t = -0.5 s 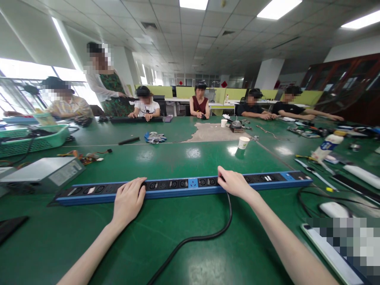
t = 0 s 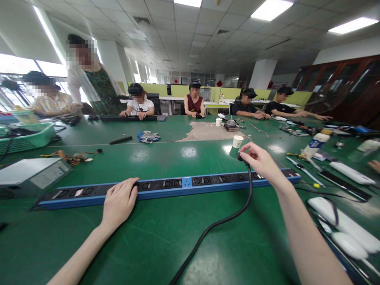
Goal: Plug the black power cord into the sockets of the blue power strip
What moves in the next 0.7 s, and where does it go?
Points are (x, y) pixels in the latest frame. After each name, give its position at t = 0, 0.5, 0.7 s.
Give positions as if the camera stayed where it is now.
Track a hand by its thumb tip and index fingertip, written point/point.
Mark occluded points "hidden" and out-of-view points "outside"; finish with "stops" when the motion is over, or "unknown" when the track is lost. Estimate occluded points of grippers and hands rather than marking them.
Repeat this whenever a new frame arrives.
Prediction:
black power cord: (213, 226) (196, 221) (190, 219)
right hand: (242, 153)/(242, 153) (236, 175)/(231, 167) (231, 170)/(235, 168)

